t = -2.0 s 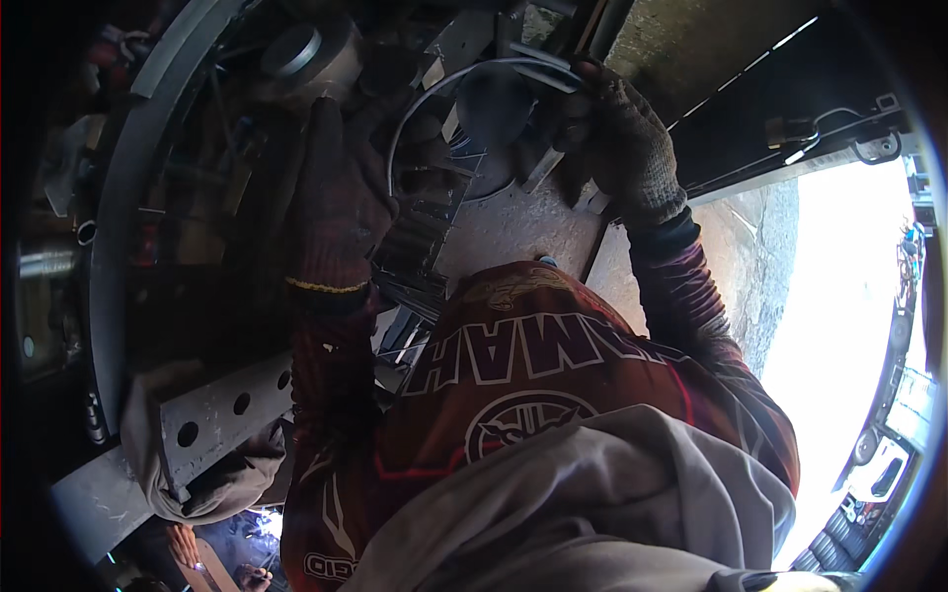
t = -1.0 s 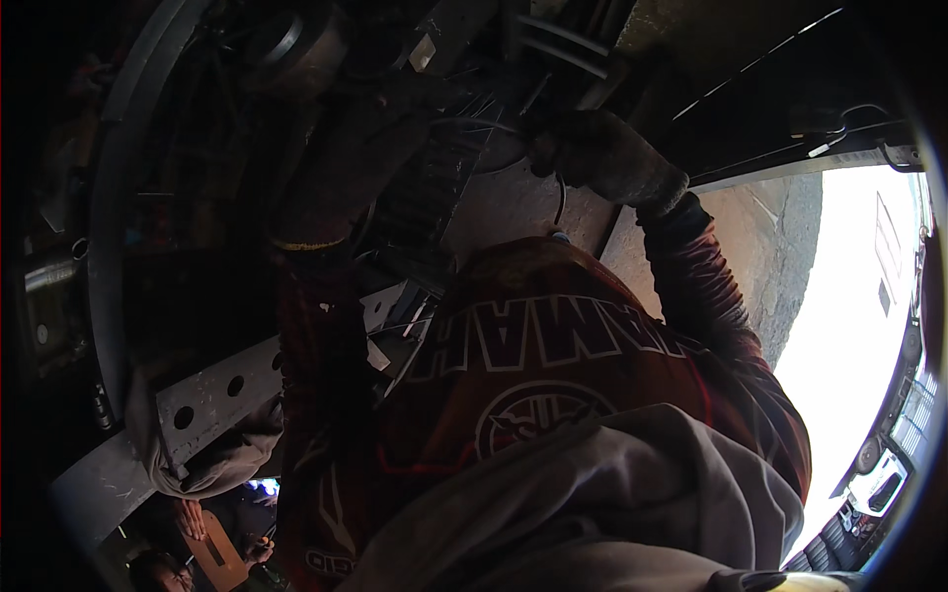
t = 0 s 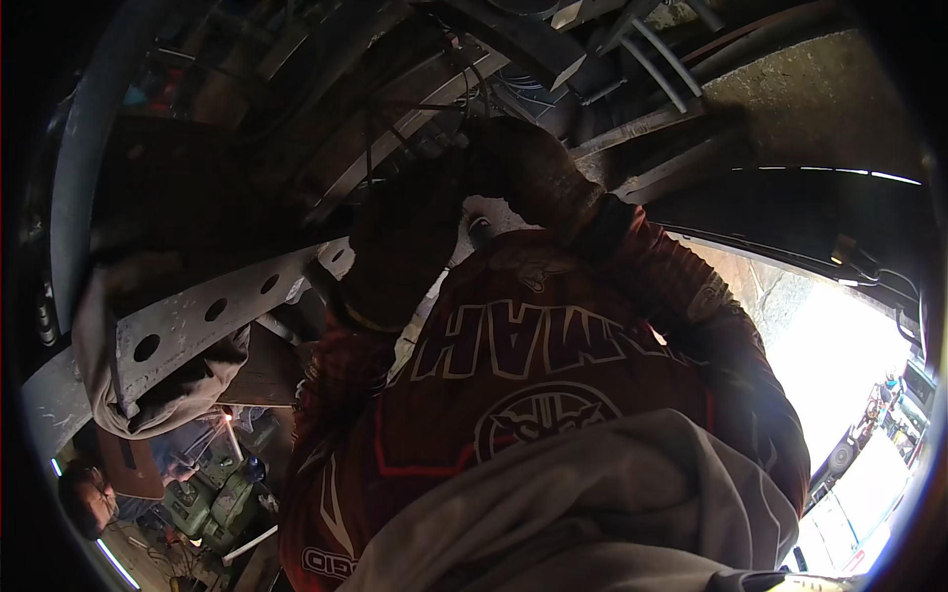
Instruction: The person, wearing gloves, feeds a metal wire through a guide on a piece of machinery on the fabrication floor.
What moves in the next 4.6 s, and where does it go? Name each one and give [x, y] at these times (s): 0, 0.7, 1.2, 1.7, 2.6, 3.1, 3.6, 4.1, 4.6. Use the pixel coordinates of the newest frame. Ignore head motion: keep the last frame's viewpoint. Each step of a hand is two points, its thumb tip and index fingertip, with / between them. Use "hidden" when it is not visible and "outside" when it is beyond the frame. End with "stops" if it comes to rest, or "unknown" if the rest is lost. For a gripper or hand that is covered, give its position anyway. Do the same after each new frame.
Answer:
curved metal wire: [467, 112] [462, 107] [463, 103] [462, 98] [465, 101] [464, 101] [466, 96] [435, 107] [564, 18]
left hand: [448, 202]/[442, 164] [442, 165]/[428, 155] [438, 160]/[416, 165] [441, 163]/[405, 170] [453, 170]/[437, 154] [433, 179]/[432, 169] [437, 178]/[423, 172] [387, 152]/[380, 191] [394, 18]/[482, 39]
right hand: [472, 154]/[460, 134] [467, 106]/[450, 118] [455, 116]/[442, 129] [444, 124]/[438, 124] [461, 112]/[436, 131] [445, 125]/[432, 134] [445, 135]/[436, 136] [542, 83]/[508, 57] [704, 83]/[662, 62]

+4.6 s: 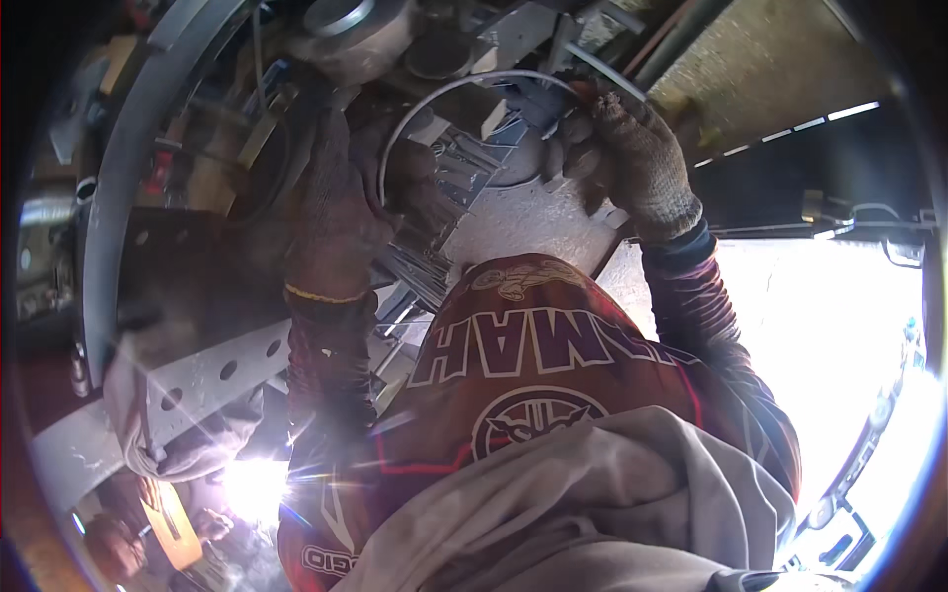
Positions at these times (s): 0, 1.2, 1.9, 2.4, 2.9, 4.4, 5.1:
curved metal wire: [467, 80] [567, 89] [498, 133] [399, 179] [410, 187] [401, 187] [410, 179]
left hand: [333, 115]/[411, 113] [472, 149]/[496, 140] [432, 216]/[429, 181] [362, 243]/[358, 215] [408, 245]/[413, 221] [382, 243]/[388, 212] [390, 228]/[393, 199]
right hand: [604, 96]/[568, 89] [721, 118]/[667, 87] [616, 153]/[608, 126] [545, 182]/[532, 157] [536, 198]/[528, 174] [511, 218]/[496, 189] [485, 213]/[476, 193]

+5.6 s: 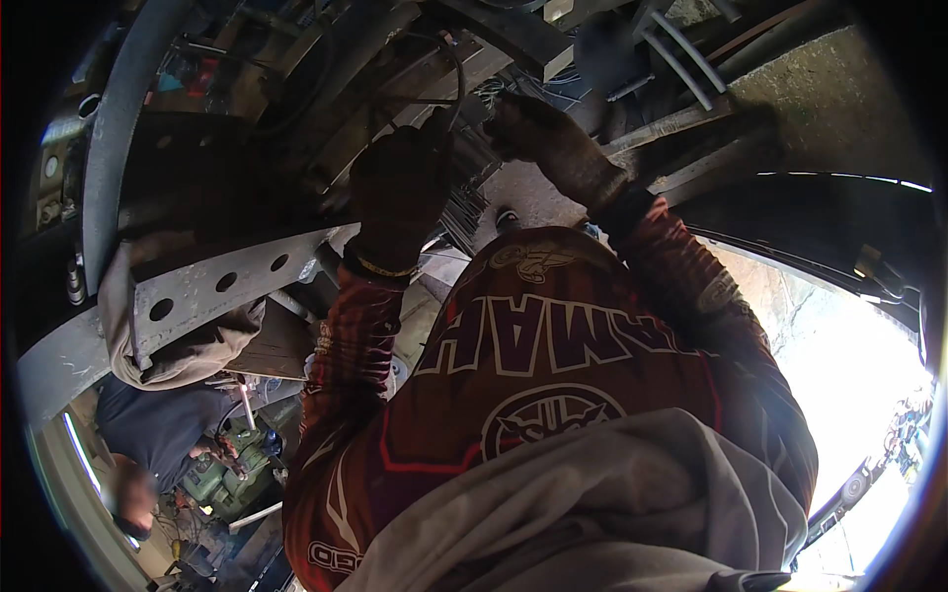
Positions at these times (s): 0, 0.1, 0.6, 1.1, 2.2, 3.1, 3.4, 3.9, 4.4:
curved metal wire: [458, 107] [462, 102] [464, 94] [465, 86] [443, 29] [661, 37] [700, 52] [734, 63] [725, 65]
left hand: [443, 138]/[443, 113] [442, 139]/[441, 111] [458, 133]/[439, 117] [441, 140]/[457, 121] [335, 99]/[361, 138] [512, 61]/[553, 59] [567, 121]/[581, 62] [562, 92]/[570, 45] [571, 62]/[608, 37]
right hand: [499, 126]/[485, 102] [481, 113]/[465, 99] [453, 100]/[444, 115] [449, 122]/[443, 111] [574, 69]/[547, 26] [788, 134]/[754, 78] [823, 155]/[768, 92] [825, 190]/[789, 124] [788, 185]/[776, 137]

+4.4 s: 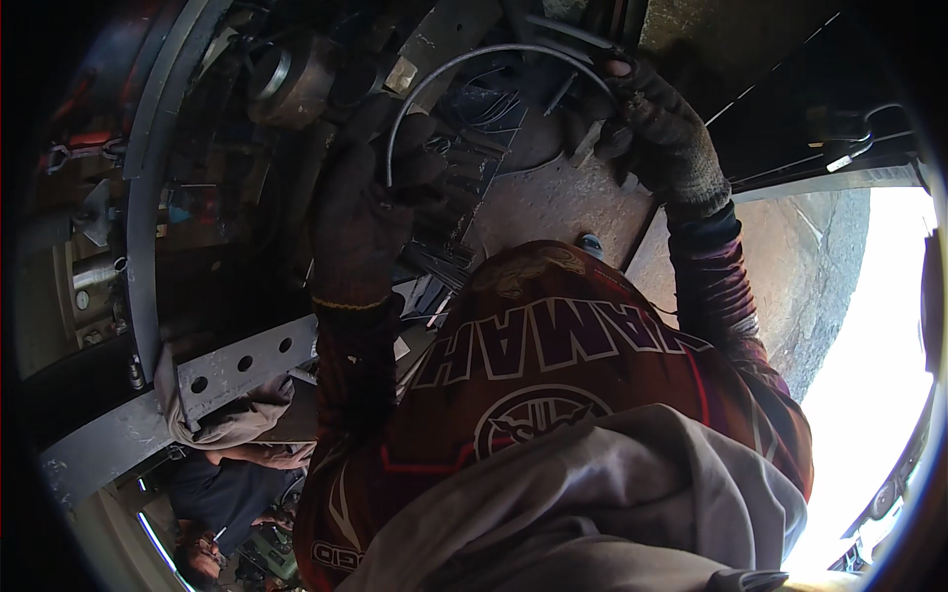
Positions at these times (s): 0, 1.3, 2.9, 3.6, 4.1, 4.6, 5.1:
curved metal wire: [481, 50] [565, 172] [362, 89] [344, 77] [349, 46] outside hidden
left hand: [355, 147]/[389, 102] [461, 177]/[470, 156] [353, 177]/[352, 157] [344, 145]/[342, 146] [348, 125]/[340, 120] [360, 106]/[353, 95] [314, 209]/[301, 201]
right hand: [637, 104]/[607, 68] [630, 98]/[614, 69] [454, 51]/[440, 47] [390, 45]/[397, 51] [417, 17]/[418, 30] outside outside

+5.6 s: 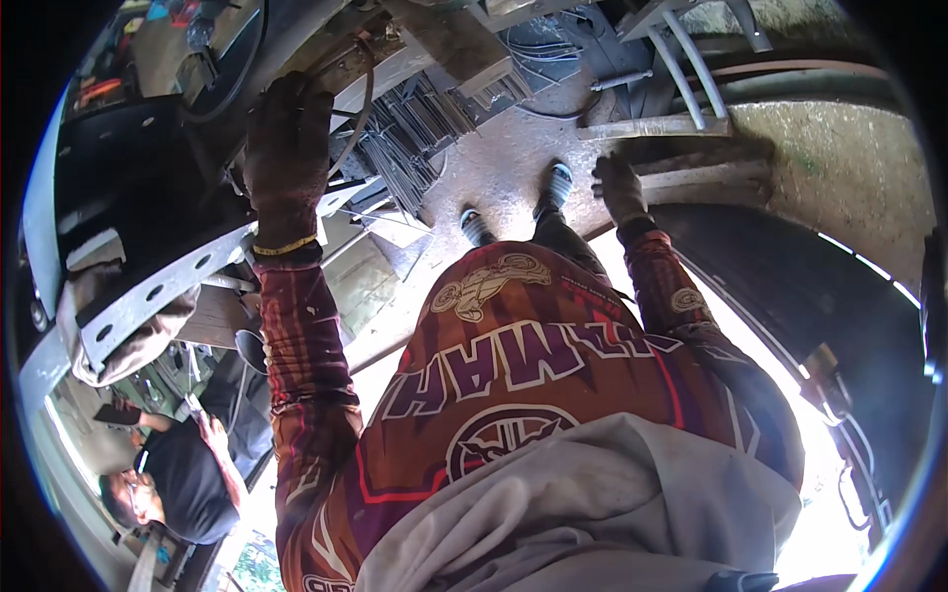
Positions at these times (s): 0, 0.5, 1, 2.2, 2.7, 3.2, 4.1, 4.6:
thin metal rod: hidden hidden hidden [534, 150] [589, 113] [497, 96] [436, 116] [429, 119]
left hand: [329, 98]/[309, 79] [332, 130]/[314, 84] [283, 163]/[254, 124] [328, 125]/[319, 83] [343, 107]/[329, 81] [287, 106]/[282, 91] [287, 112]/[282, 108] [285, 111]/[279, 106]
right hand: [600, 159]/[596, 164] [518, 167]/[517, 158] [494, 84]/[505, 80] [535, 239]/[532, 227] [583, 221]/[571, 190] [538, 186]/[516, 148] [470, 210]/[463, 154] [459, 171]/[460, 148]

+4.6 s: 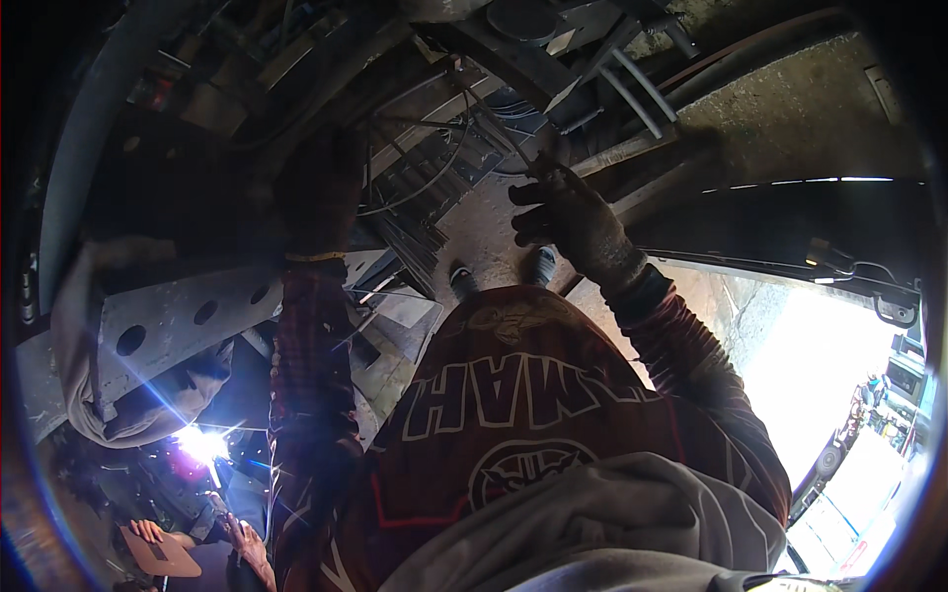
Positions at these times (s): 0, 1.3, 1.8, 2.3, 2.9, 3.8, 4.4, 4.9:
thin metal rod: [508, 139] [480, 142] [489, 131] [473, 121] [470, 105] [526, 146] [544, 148] [534, 160]
left hand: [359, 138]/[344, 138] [365, 139]/[347, 131] [364, 148]/[364, 140] [362, 148]/[356, 128] [358, 155]/[359, 135] [483, 187]/[485, 166] [550, 238]/[531, 202] [527, 263]/[525, 245]
right hand: [550, 171]/[528, 166] [423, 193]/[409, 175] [450, 180]/[438, 156] [450, 145]/[427, 140] [469, 114]/[443, 123] [492, 239]/[497, 193] [540, 187]/[528, 173] [533, 177]/[516, 188]

